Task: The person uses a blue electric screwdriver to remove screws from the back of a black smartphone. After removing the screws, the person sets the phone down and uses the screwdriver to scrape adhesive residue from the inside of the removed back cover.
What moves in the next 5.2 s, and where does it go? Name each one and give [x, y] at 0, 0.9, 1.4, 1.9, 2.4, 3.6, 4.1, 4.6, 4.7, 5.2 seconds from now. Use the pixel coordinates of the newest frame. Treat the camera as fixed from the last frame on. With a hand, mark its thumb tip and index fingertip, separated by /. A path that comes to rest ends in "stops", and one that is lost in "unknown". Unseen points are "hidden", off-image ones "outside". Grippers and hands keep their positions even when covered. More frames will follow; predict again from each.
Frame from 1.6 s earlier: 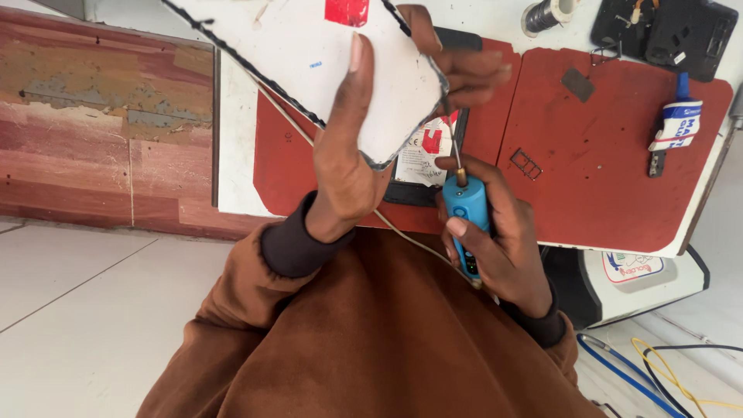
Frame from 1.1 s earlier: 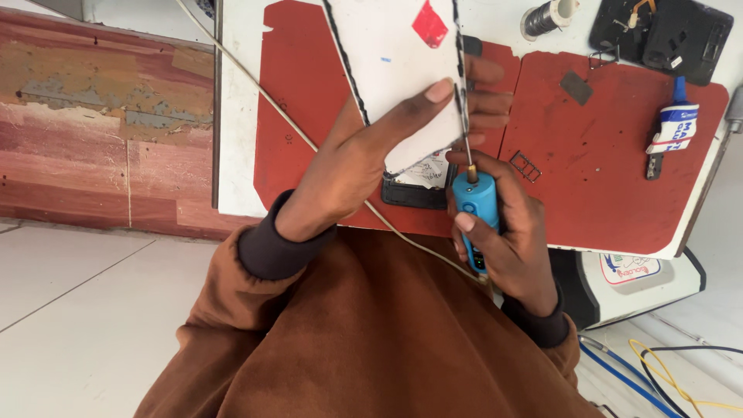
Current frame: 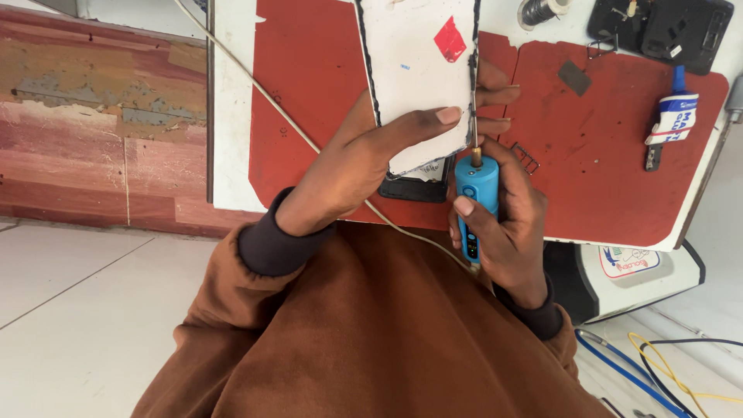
white phone back cover: [418, 52] [438, 56] [442, 60] [432, 63] [398, 84] [410, 78] [418, 82] [432, 93] [435, 95] [436, 98]
left hand: [451, 116]/[480, 84] [448, 112]/[457, 76] [457, 117]/[477, 79] [440, 125]/[473, 80] [438, 119]/[468, 76] [424, 70]/[483, 72] [437, 80]/[482, 76] [445, 101]/[481, 88] [447, 106]/[478, 90] [452, 110]/[486, 97]
right hand: [460, 198]/[470, 143] [464, 203]/[473, 156] [466, 203]/[474, 154] [461, 197]/[471, 148] [455, 202]/[465, 159] [455, 199]/[467, 153] [457, 199]/[471, 152] [460, 192]/[473, 151] [460, 190]/[474, 148] [462, 190]/[486, 133]

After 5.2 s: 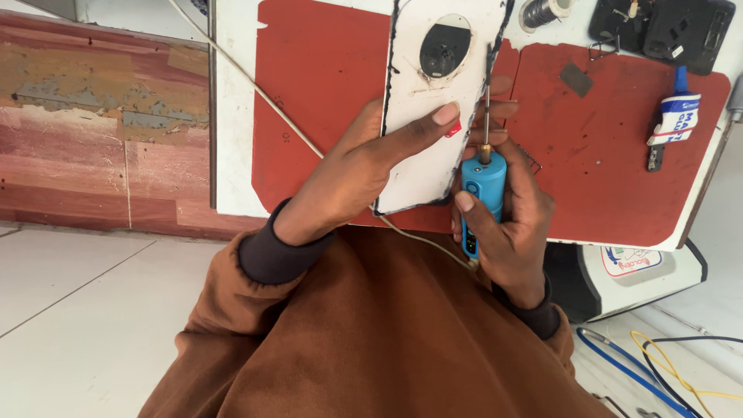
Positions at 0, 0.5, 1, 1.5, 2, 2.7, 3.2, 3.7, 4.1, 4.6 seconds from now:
white phone back cover: [434, 100] [427, 105] [431, 107] [393, 150] [394, 140] [408, 142] [415, 138] [410, 139] [406, 147] [406, 140]
blue electric screwdriver: [483, 187] [481, 187] [480, 196] [463, 203] [469, 196] [467, 195] [470, 194] [466, 195] [464, 191] [446, 215]
left hand: [450, 113]/[485, 98] [444, 116]/[480, 102] [440, 131]/[453, 101] [426, 114]/[467, 46] [415, 72]/[477, 60] [415, 61]/[480, 73] [422, 56]/[489, 69] [413, 55]/[487, 65] [357, 38]/[483, 38] [372, 7]/[494, 57]
right hand: [461, 191]/[485, 134] [459, 191]/[487, 130] [455, 200]/[487, 127] [440, 211]/[460, 145] [446, 206]/[464, 146] [443, 202]/[459, 148] [445, 201]/[464, 144] [444, 202]/[460, 145] [441, 200]/[453, 150] [425, 233]/[432, 170]

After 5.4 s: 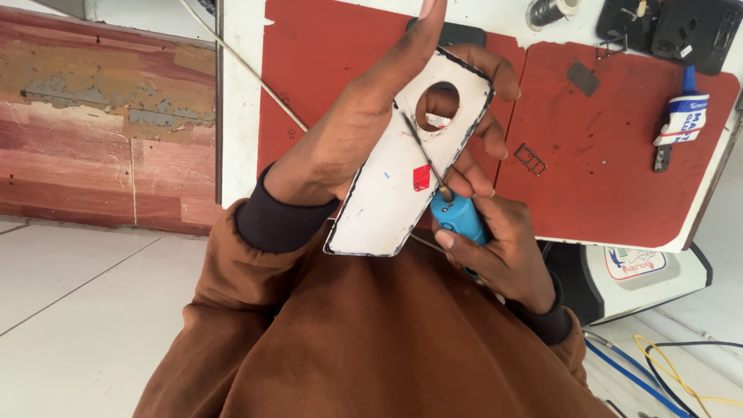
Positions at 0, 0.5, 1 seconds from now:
left hand: outside/[503, 90] outside/[492, 85] outside/[488, 75]
right hand: [440, 233]/[450, 159] [435, 233]/[436, 198] [439, 229]/[439, 191]

